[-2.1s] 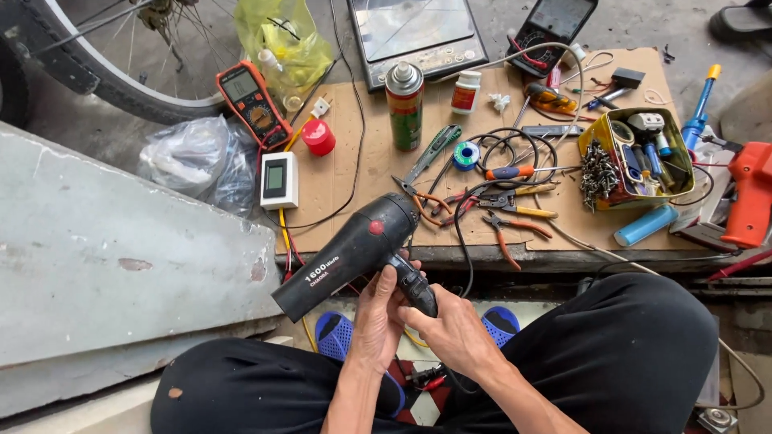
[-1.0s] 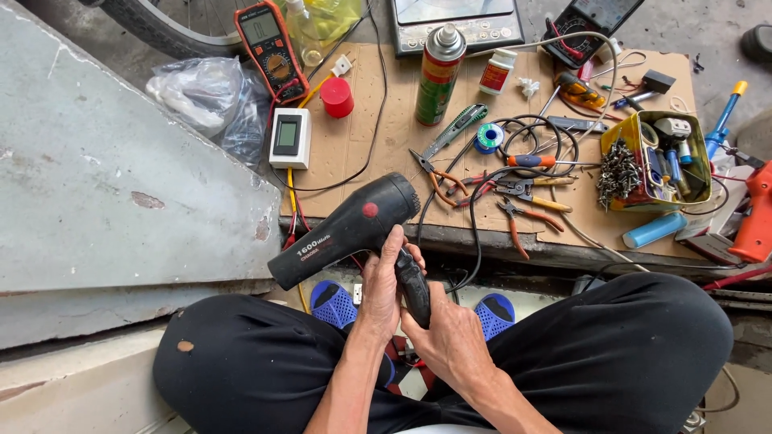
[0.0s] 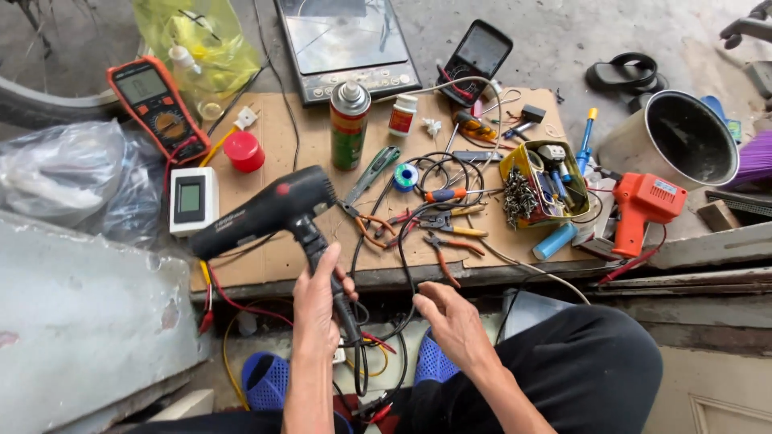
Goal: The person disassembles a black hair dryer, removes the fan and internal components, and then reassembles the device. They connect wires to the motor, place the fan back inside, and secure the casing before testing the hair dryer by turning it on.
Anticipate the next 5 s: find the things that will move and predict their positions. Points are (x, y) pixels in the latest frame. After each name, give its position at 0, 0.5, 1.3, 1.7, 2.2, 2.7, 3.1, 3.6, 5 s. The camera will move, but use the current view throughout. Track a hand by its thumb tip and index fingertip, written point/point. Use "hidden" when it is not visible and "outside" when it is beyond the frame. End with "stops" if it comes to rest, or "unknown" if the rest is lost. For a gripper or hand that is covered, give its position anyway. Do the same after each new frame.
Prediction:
black hair dryer: (277, 210) (298, 221) (273, 210) (262, 218) (301, 219) (294, 219) (278, 222) (286, 230) hidden
left hand: (337, 247)/(335, 263) (346, 265)/(344, 262) (306, 284)/(298, 280) (279, 298)/(314, 314) (296, 295)/(341, 311) (292, 301)/(332, 311) (283, 303)/(325, 318) (297, 304)/(304, 295) unknown
right hand: (418, 298)/(417, 288) (403, 236)/(398, 236) (427, 229)/(417, 235) (359, 294)/(356, 294) (357, 327)/(354, 327) (354, 331)/(355, 335) (383, 258)/(378, 262) (394, 189)/(401, 163) (515, 178)/(513, 180)

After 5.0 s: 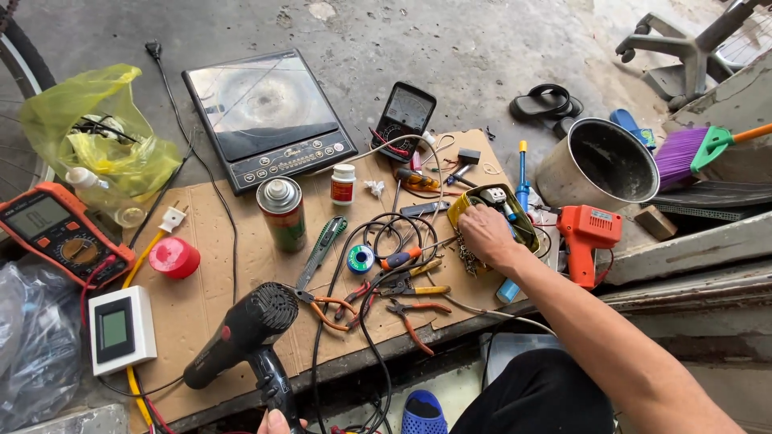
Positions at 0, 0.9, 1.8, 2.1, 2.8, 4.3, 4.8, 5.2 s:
black hair dryer: hidden (261, 334) (239, 356) (240, 359) (245, 350) hidden hidden hidden
right hand: (469, 228)/(467, 229) (374, 241)/(375, 240) outside/(285, 433) outside outside (293, 416)/(305, 418) (286, 417)/(306, 409) (287, 417)/(313, 419)

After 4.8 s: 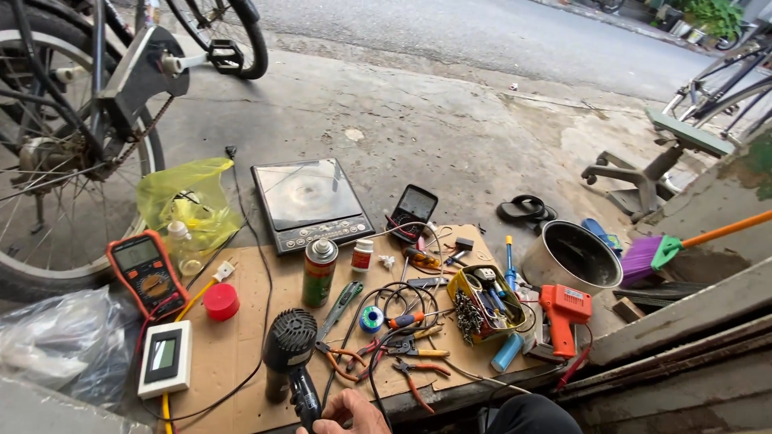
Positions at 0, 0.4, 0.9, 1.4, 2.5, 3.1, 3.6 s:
black hair dryer: hidden hidden (275, 361) (285, 358) (298, 348) (296, 354) (295, 354)
right hand: (309, 422)/(325, 419) (311, 422)/(332, 427) (323, 420)/(328, 433) (389, 327)/(385, 334) (354, 329)/(352, 329) (312, 369)/(311, 369) (303, 367)/(307, 372)

